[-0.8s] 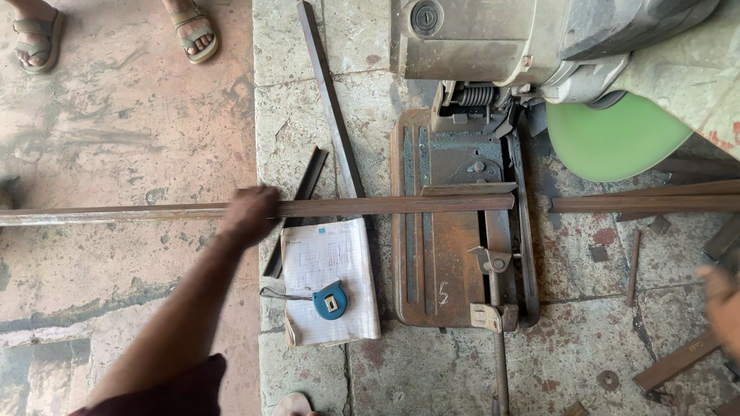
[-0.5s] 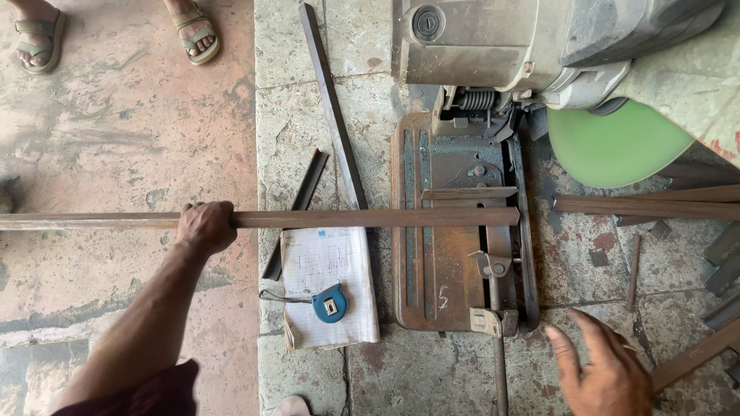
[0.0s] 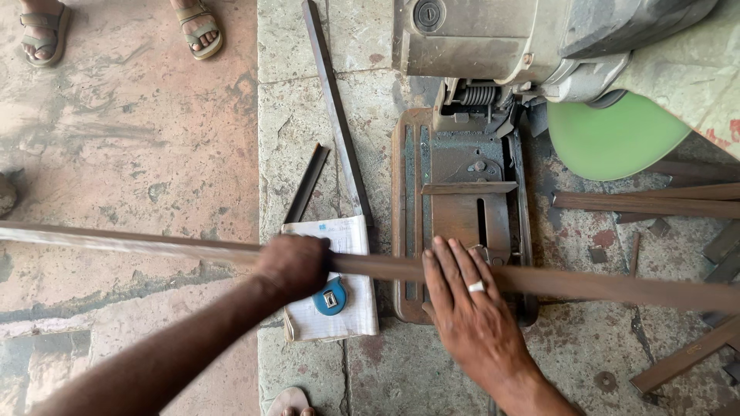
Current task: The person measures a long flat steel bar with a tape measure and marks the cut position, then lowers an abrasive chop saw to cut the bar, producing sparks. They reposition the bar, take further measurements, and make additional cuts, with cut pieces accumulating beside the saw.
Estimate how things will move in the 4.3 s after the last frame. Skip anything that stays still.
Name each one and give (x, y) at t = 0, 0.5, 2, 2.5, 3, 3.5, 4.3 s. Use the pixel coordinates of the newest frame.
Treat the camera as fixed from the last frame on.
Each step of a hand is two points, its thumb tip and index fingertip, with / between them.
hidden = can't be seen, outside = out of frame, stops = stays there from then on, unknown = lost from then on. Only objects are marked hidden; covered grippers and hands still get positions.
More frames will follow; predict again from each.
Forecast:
long rusty steel bar: (370, 266) (372, 262) (372, 217) stops
blue tape measure: (330, 298) (330, 298) (330, 298) (330, 298) (380, 305) (350, 283) (348, 255)
left hand: (324, 264)/(311, 266) (213, 274)/(215, 260) (299, 271)/(297, 279) (393, 327)/(396, 308) (375, 328)/(397, 298) (370, 288)/(376, 278) (368, 260)/(349, 264)
right hand: (428, 301)/(437, 257) (594, 283)/(585, 270) (425, 358)/(428, 342) (422, 346)/(420, 341) (437, 326)/(432, 328) (621, 297)/(613, 290) (609, 266)/(607, 263)

